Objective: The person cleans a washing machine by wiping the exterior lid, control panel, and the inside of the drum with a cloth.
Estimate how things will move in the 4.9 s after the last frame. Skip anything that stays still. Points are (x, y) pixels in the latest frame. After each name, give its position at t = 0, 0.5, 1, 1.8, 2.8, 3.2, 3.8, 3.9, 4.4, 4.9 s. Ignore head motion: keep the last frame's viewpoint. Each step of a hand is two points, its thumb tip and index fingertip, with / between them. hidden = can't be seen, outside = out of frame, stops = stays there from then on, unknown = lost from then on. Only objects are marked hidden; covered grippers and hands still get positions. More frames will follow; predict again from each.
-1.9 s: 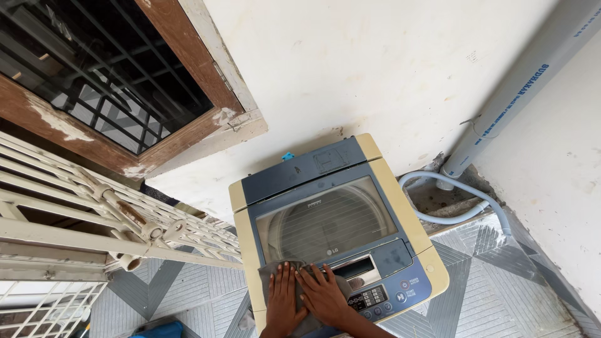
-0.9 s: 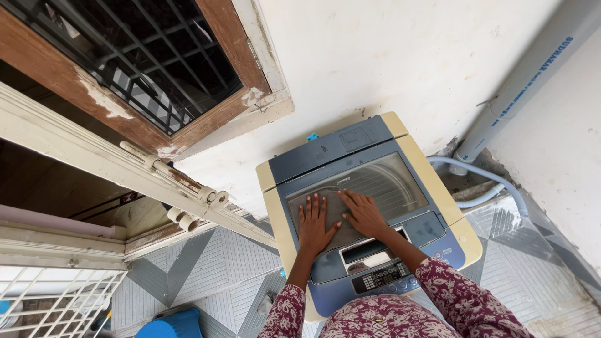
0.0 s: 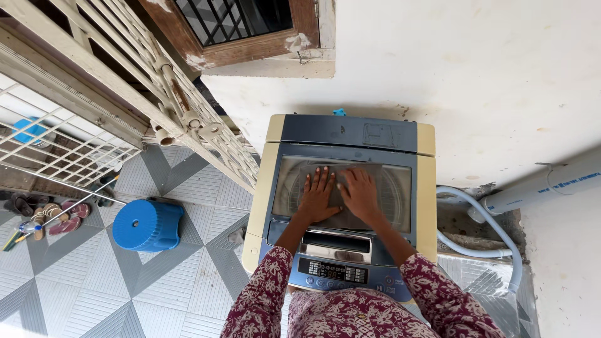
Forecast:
gray cleaning cloth: (340, 194) (345, 190) (342, 203) (281, 239) (351, 294) (374, 297) (394, 238) (393, 218) (393, 157) (388, 164)
left hand: (341, 209)/(333, 175) (349, 196)/(341, 168) (345, 208)/(343, 177) (280, 253)/(277, 225) (337, 325)/(349, 288) (365, 323)/(376, 284) (400, 258)/(393, 219) (400, 238)/(388, 200) (394, 173)/(384, 141) (389, 177)/(383, 144)
right hand: (341, 185)/(342, 173) (347, 183)/(352, 163) (345, 194)/(354, 175) (279, 236)/(287, 215) (343, 304)/(363, 284) (372, 298)/(390, 278) (396, 232)/(408, 210) (394, 213)/(405, 190) (389, 153)/(400, 133) (390, 159)/(403, 141)

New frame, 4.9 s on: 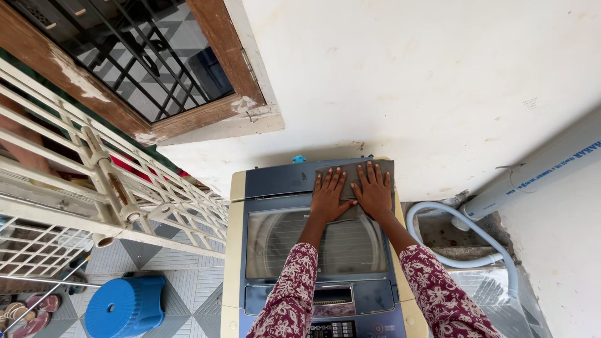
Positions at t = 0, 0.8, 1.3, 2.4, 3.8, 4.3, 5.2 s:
gray cleaning cloth: (353, 191) (283, 254) (261, 241) (263, 190) (282, 280) (245, 326) (278, 241)
left hand: (356, 203)/(343, 173) (282, 262)/(271, 238) (261, 240)/(241, 220) (266, 186)/(245, 176) (283, 282)/(274, 251) outside/(233, 317) (285, 251)/(266, 227)
right hand: (353, 185)/(361, 166) (282, 253)/(287, 231) (260, 238)/(263, 217) (267, 191)/(262, 174) (283, 270)/(290, 245) outside/(234, 311) (279, 240)/(280, 215)

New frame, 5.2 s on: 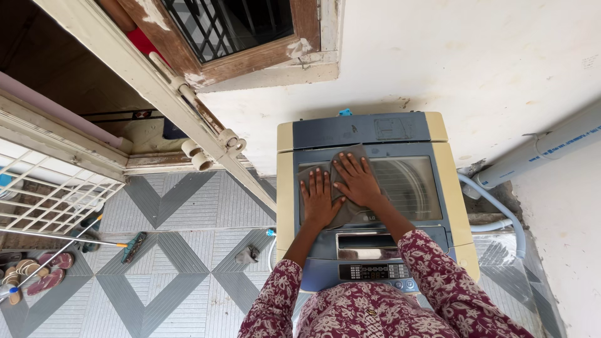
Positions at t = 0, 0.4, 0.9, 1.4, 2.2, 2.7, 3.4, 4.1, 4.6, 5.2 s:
gray cleaning cloth: (335, 186) (403, 231) (358, 293) (417, 266) (440, 234) (442, 238) (441, 241) (426, 182) (377, 228) (305, 195)
washing machine lid with glass window: (368, 188) (368, 188) (368, 188) (373, 168) (369, 109) (365, 110) (364, 113) stops
left hand: (342, 195)/(322, 172) (377, 246)/(378, 239) (381, 247)/(376, 241) (414, 215)/(379, 215) (411, 68)/(373, 85) (409, 94)/(373, 79) (408, 74)/(367, 87) (360, 133)/(358, 101) (301, 228)/(285, 218) (303, 234)/(287, 226)
right hand: (336, 185)/(336, 161) (410, 227)/(413, 203) (336, 299)/(330, 276) (425, 269)/(437, 245) (445, 229)/(453, 215) (446, 234)/(452, 219) (443, 236)/(448, 222) (422, 185)/(422, 159) (389, 241)/(383, 236) (294, 218)/(289, 207)

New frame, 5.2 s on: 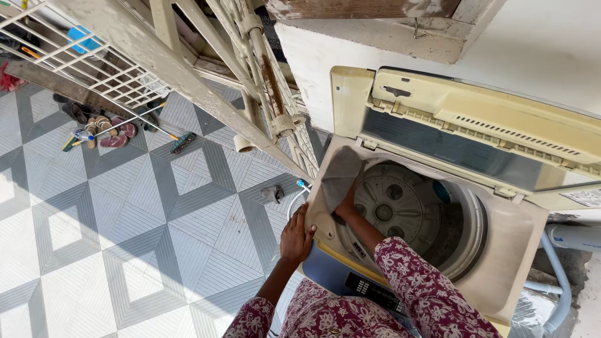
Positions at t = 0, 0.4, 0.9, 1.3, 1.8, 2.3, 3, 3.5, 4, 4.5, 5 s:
gray cleaning cloth: (341, 177) (332, 182) hidden hidden hidden (449, 223) (325, 218) (356, 263) (406, 302) (498, 265) (491, 268)
left hand: (315, 223)/(305, 203) (323, 220)/(307, 199) (323, 210)/(308, 188) (320, 205)/(306, 184) (325, 209)/(311, 186) (320, 207)/(306, 184) (329, 244)/(333, 222) (336, 280)/(333, 255) (382, 294)/(379, 282) (483, 290)/(483, 264) (471, 281)/(481, 272)
right hand: (318, 195)/(320, 179) (329, 181)/(330, 170) unknown

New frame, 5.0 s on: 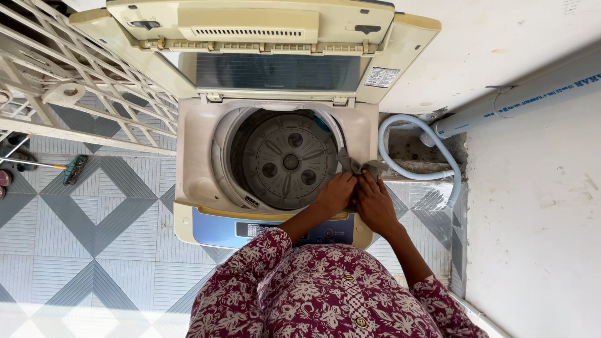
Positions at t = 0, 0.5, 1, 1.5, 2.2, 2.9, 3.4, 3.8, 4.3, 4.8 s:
gray cleaning cloth: (359, 176) (354, 149) (350, 134) (359, 165) (353, 162) (345, 196) (273, 198) (201, 186) (219, 175) (212, 196)
left hand: (349, 194)/(353, 183) (350, 166)/(352, 148) (351, 156)/(346, 131) (342, 180)/(348, 168) (343, 173)/(347, 155) (339, 197)/(345, 192) (262, 199)/(259, 200) (204, 208)/(203, 194) (210, 179)/(205, 152) (211, 207)/(206, 184)
right hand: (354, 203)/(358, 185) (358, 164)/(361, 138) (354, 155)/(354, 130) (360, 180)/(357, 164) (358, 172)/(354, 162) (351, 204)/(350, 197) (274, 208)/(283, 208) (206, 215)/(210, 187) (215, 176)/(214, 162) (214, 202)/(218, 185)

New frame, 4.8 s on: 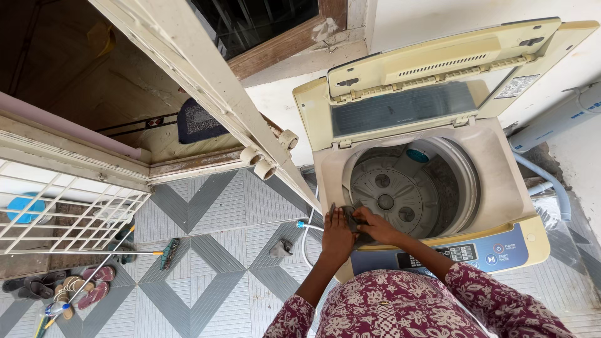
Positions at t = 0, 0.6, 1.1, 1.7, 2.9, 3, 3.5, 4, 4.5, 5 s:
gray cleaning cloth: (352, 223) (346, 180) (351, 175) (353, 211) (412, 226) (429, 220) (417, 215) (441, 185) (449, 176) (421, 215)
left hand: (355, 233)/(344, 212) (357, 197)/(348, 169) (358, 188)/(347, 160) (364, 229)/(352, 205) (405, 226)/(403, 223) (425, 224)/(422, 222) (413, 216)/(408, 215) (440, 211)/(436, 206) (449, 199)/(443, 198) (408, 221)/(405, 221)
right hand: (358, 227)/(353, 213) (340, 189)/(350, 168) (348, 165)/(349, 153) (356, 214)/(355, 195) (421, 229)/(421, 222) (437, 219)/(439, 215) (420, 212)/(430, 217) (445, 181)/(446, 181) (455, 168)/(452, 169) (428, 219)/(428, 218)

